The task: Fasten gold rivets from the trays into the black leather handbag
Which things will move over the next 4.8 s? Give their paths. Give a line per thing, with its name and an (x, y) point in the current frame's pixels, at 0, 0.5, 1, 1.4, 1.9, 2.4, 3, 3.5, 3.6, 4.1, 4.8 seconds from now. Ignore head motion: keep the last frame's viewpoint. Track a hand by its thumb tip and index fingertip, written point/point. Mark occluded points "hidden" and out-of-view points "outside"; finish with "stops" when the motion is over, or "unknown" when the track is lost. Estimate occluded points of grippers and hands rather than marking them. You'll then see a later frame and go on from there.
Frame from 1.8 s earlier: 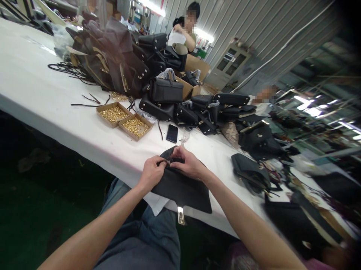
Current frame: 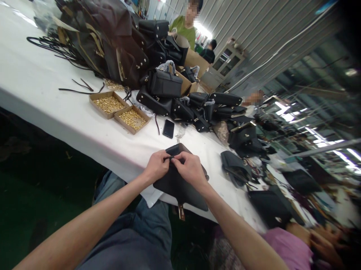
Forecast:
black leather handbag with gold clasp: (179, 182) (182, 183) (184, 182) (185, 182) (184, 182) (183, 181) (184, 182) (182, 181) (183, 181) (184, 185) (181, 193)
left hand: (168, 159)/(174, 162) (172, 161)/(178, 163) (173, 160)/(177, 163) (174, 159)/(177, 163) (175, 160)/(177, 162) (175, 162)/(177, 163) (175, 161)/(178, 160) (174, 152)/(178, 152) (175, 152)/(178, 153) (182, 160)/(179, 153) (180, 161)/(180, 153)
right hand: (174, 159)/(174, 160) (178, 162)/(178, 162) (178, 161)/(177, 156) (178, 162)/(177, 156) (179, 162)/(178, 157) (179, 161)/(177, 156) (181, 162)/(176, 157) (180, 152)/(178, 151) (181, 151)/(178, 150) (182, 150)/(178, 152) (182, 153)/(178, 153)

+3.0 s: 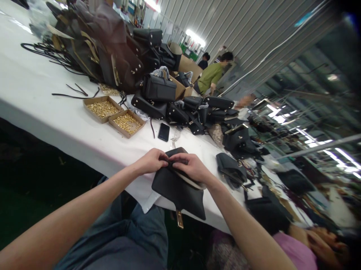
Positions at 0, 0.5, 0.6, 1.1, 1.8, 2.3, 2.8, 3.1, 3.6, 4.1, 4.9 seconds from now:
black leather handbag with gold clasp: (178, 186) (176, 185) (177, 184) (179, 188) (175, 197) (179, 202) (181, 202) (181, 196) stops
left hand: (169, 165)/(172, 163) (168, 155)/(172, 155) (169, 155)/(172, 156) (176, 163)/(173, 156) (174, 164)/(174, 156) (174, 167)/(174, 162) (176, 165)/(178, 166) stops
right hand: (175, 165)/(170, 160) (174, 155)/(172, 154) (175, 155)/(172, 154) (176, 154)/(173, 155) (176, 156)/(173, 157) (180, 168)/(176, 169) (178, 167)/(175, 166) (178, 166)/(176, 163) (186, 170)/(181, 158) (183, 171)/(175, 167) (179, 169)/(174, 168)

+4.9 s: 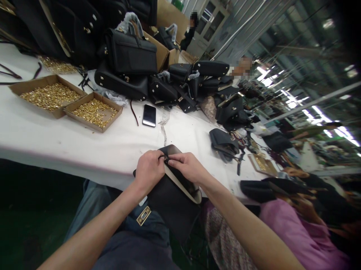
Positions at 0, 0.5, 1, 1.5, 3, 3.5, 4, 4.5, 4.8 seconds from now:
right hand: (169, 162)/(163, 160) (168, 158)/(164, 160) (168, 158)/(165, 162) (169, 164)/(162, 162) (167, 161)/(166, 155) (168, 162)/(165, 155) stops

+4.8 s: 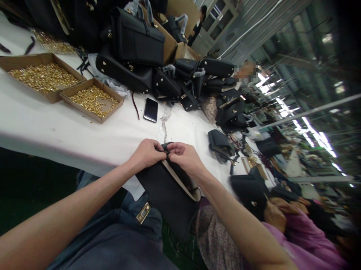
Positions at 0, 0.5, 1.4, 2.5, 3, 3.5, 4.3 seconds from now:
left hand: (164, 156)/(164, 155) (165, 155)/(164, 155) (167, 155)/(165, 155) (165, 155)/(164, 155) (165, 154)/(164, 154) (165, 154)/(165, 157) (168, 157)/(172, 159)
right hand: (170, 158)/(167, 149) (170, 157)/(167, 148) (169, 153)/(167, 148) (168, 158)/(167, 149) (169, 156)/(167, 149) (170, 157)/(169, 147) (173, 158)/(173, 144)

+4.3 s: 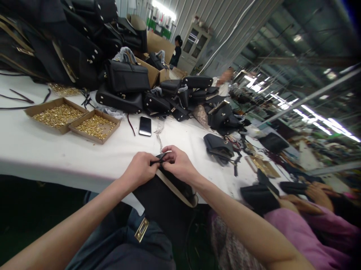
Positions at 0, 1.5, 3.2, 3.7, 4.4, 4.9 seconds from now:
black leather handbag with gold clasp: (166, 200) (161, 194) (157, 162) (160, 171) (165, 185) (163, 191)
small gold rivet: hidden hidden hidden hidden (133, 124) (155, 161)
left hand: (160, 164)/(164, 166) (152, 161)/(155, 161) (151, 158)/(153, 158) unknown
right hand: (165, 165)/(163, 152) (157, 163)/(157, 148) (64, 120)/(60, 117) (50, 118)/(53, 119) (129, 121)/(134, 117) (157, 161)/(156, 157)

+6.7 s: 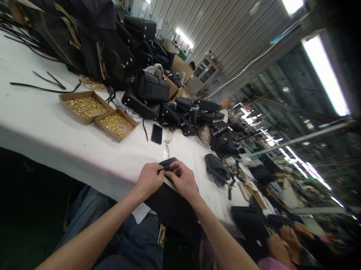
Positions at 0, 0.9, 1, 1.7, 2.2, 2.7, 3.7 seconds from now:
black leather handbag with gold clasp: (171, 205) (172, 203) (172, 201) (174, 201) (176, 202) (179, 191) (183, 203)
left hand: (163, 171)/(164, 177) (164, 172)/(169, 174) (164, 173)/(169, 175) (164, 173)/(167, 171) (167, 176)/(168, 171) (173, 181)/(167, 172) (177, 186)/(165, 174)
right hand: (168, 172)/(170, 169) (167, 174)/(166, 173) (168, 173)/(167, 173) (168, 174)/(167, 174) (170, 172)/(168, 172) (173, 174)/(171, 172) (178, 178)/(178, 177)

